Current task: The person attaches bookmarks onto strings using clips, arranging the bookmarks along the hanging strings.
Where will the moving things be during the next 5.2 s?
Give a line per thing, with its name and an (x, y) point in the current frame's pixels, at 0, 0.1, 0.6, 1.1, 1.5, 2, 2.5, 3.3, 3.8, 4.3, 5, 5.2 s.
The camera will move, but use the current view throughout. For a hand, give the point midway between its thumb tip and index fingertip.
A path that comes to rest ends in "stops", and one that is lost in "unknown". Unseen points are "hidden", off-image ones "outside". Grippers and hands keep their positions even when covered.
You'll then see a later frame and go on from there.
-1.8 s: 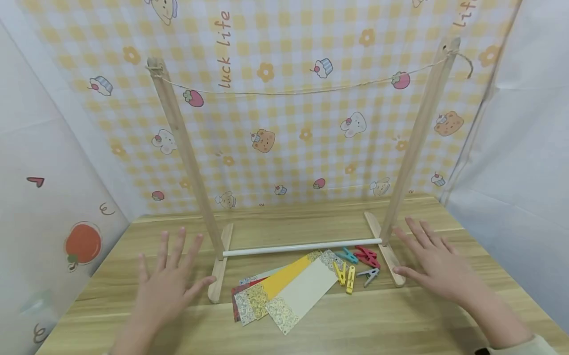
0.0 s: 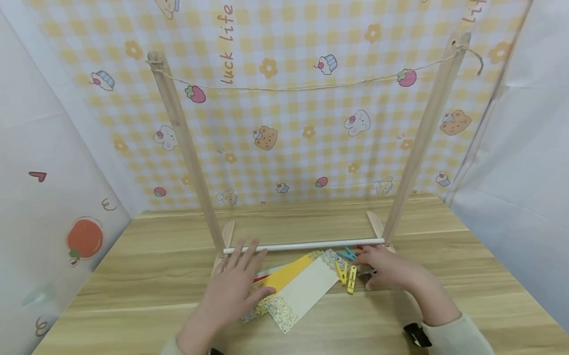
cream bookmark with patterned ends: (304, 290) (304, 290) (304, 290) (304, 290) (308, 290) (309, 290) (309, 290) (307, 288) (304, 289) (300, 282) (292, 266) (284, 261)
gray clip: (367, 274) (367, 274) (367, 274) (374, 284) (374, 288) (374, 287) (374, 284) (368, 264) (366, 261) (364, 257) (360, 249) (358, 249)
left hand: (267, 271) (271, 274) (287, 285) (285, 306) (285, 307) (287, 306) (288, 302) (285, 296) (283, 295) (277, 290) (268, 275) (259, 272)
right hand: (356, 281) (358, 282) (367, 288) (374, 292) (377, 294) (374, 292) (369, 285) (363, 271) (359, 265) (356, 260) (354, 255) (352, 253)

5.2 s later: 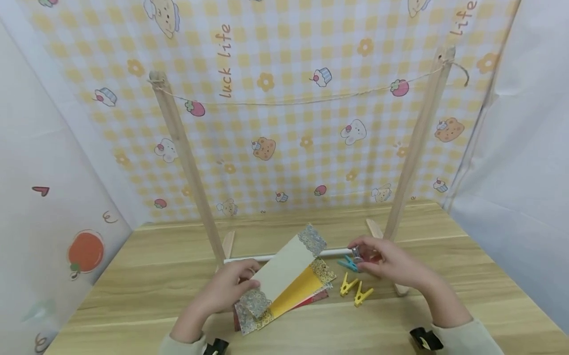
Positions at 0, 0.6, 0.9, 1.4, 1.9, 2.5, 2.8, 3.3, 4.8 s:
cream bookmark with patterned ends: (284, 269) (260, 252) (248, 243) (232, 219) (212, 202) (208, 180) (201, 168) (202, 162) (207, 164)
gray clip: (356, 255) (345, 240) (333, 219) (305, 191) (273, 166) (241, 136) (232, 113) (216, 93) (202, 99)
left hand: (259, 281) (234, 271) (222, 264) (207, 245) (191, 233) (191, 214) (188, 201) (191, 198) (199, 194)
right hand: (350, 260) (339, 238) (326, 216) (299, 187) (269, 158) (237, 130) (226, 109) (212, 86) (196, 87)

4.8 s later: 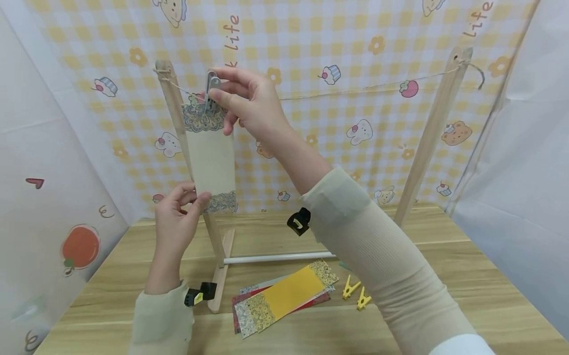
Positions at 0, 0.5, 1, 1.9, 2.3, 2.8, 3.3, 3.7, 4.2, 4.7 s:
gray clip: (211, 93) (210, 108) stops
left hand: (202, 192) (203, 197) (202, 202) (209, 223) (231, 233) (253, 241) (270, 254) (279, 265) (283, 276) (284, 287)
right hand: (204, 80) (216, 85) (238, 93) (292, 128) (319, 156) (330, 204) (349, 238) (355, 262) (355, 278) (358, 287)

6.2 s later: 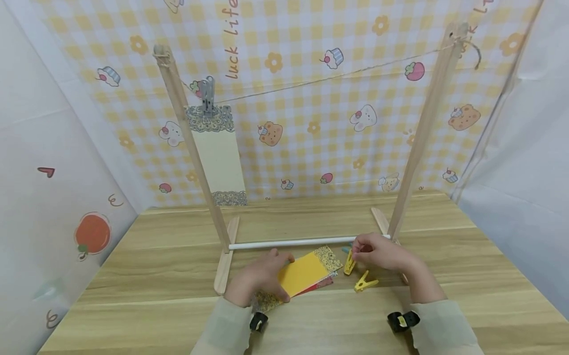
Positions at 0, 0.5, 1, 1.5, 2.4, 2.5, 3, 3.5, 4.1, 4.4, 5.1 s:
yellow bookmark with patterned ends: (298, 276) (298, 275) (298, 273) (293, 271) (291, 260) (291, 258) (290, 245) (288, 232) (280, 215) (273, 207) (259, 182)
yellow clip: (350, 262) (349, 254) (348, 241) (353, 234) (353, 228) (353, 225) (353, 220) (343, 222) (324, 219) (315, 207) (289, 175)
left hand: (289, 284) (287, 284) (285, 275) (283, 267) (277, 258) (276, 256) (273, 247) (269, 237) (258, 224) (249, 216) (236, 196)
right hand: (352, 259) (349, 250) (350, 236) (351, 227) (350, 219) (351, 217) (349, 213) (340, 216) (320, 213) (310, 201) (283, 168)

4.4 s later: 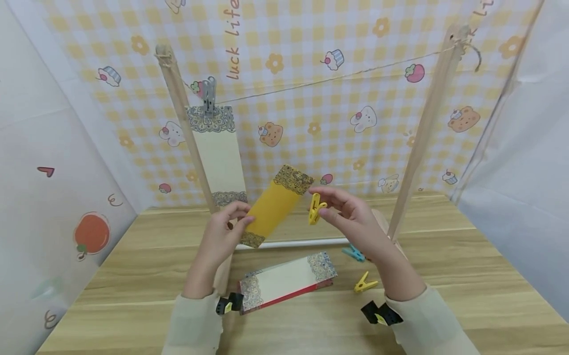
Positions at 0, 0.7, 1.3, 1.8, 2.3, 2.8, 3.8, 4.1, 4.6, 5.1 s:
yellow bookmark with patterned ends: (273, 207) (259, 183) (251, 170) (247, 162) (246, 161) (248, 160) (250, 161) (255, 164) stops
yellow clip: (316, 208) (290, 176) (276, 138) (257, 115) (252, 97) (247, 91) (246, 100) (244, 105) stops
left hand: (250, 217) (237, 196) (232, 187) (229, 180) (230, 178) (233, 178) (236, 178) (238, 180) (233, 187) (231, 203)
right hand: (311, 202) (284, 169) (271, 135) (254, 110) (248, 91) (241, 80) (237, 83) (249, 86) (263, 104) (304, 153)

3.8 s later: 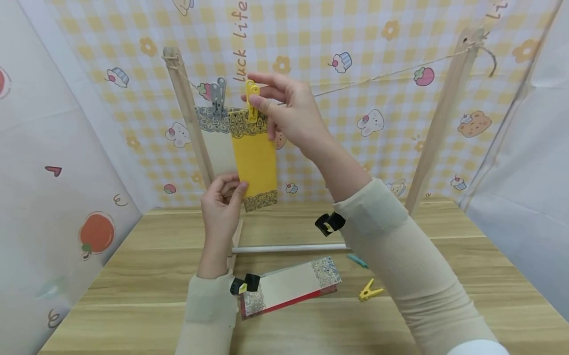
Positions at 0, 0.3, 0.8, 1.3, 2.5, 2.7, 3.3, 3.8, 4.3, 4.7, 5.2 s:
yellow clip: (369, 291) (369, 291) (369, 291) (369, 291) (369, 291) (369, 291) (369, 291) (370, 290) (369, 286) (368, 276) (367, 255)
left hand: (241, 180) (243, 182) (238, 190) (236, 205) (273, 256) (276, 262) (280, 277) (279, 282) (281, 286) stops
right hand: (245, 85) (256, 88) (271, 106) (311, 156) (368, 250) (369, 261) (370, 291) (373, 296) (372, 289) (367, 277) (365, 255)

